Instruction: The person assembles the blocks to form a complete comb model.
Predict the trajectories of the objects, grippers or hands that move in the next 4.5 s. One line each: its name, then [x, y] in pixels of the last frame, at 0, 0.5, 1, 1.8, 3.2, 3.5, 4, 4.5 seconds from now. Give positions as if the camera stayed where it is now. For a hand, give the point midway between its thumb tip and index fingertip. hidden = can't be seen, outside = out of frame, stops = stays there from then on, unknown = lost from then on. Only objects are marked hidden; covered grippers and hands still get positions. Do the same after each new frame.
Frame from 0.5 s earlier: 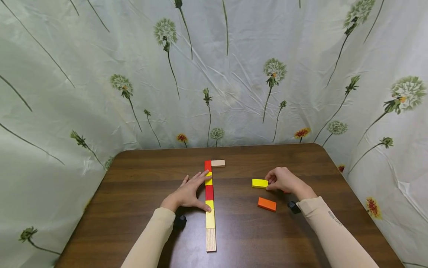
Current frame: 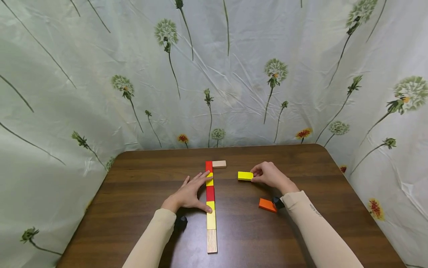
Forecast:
yellow wooden block: [245, 176] [234, 174] [224, 173] [220, 173] stops
right hand: [250, 179] [237, 176] [228, 176] [223, 175] [247, 182] stops

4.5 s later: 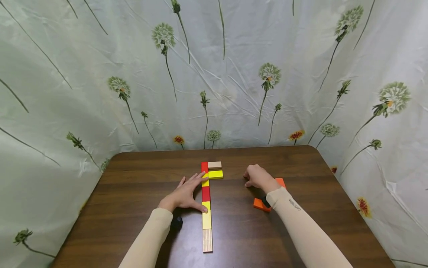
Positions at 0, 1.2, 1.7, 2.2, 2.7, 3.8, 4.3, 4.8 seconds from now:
orange wooden block: [262, 205] [262, 205] [262, 205] [263, 204] [260, 202] [242, 192] [233, 188] [224, 186]
right hand: [243, 183] [257, 194] [267, 203] [269, 209] [267, 208] [248, 196] [239, 191] [230, 188]

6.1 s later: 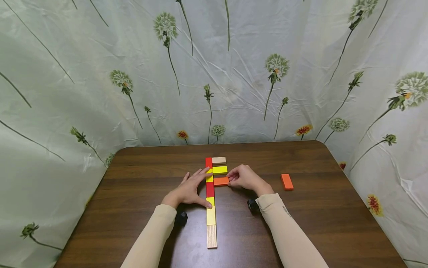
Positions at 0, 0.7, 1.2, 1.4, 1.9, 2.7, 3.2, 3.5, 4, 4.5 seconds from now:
right hand: [226, 183] [227, 183] [243, 176] [254, 173] [284, 178] [290, 193] [288, 192] [286, 190] [284, 188] [284, 186]

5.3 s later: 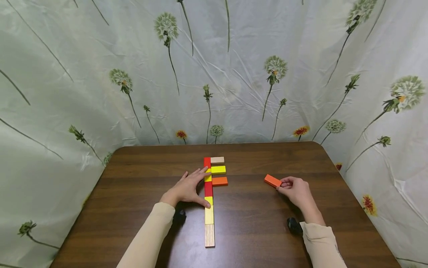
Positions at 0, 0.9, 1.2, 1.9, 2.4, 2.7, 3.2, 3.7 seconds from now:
orange wooden block: [273, 181] [254, 186] [245, 189] [228, 192] [222, 191] stops
right hand: [279, 187] [259, 191] [250, 192] [234, 194] [227, 194] stops

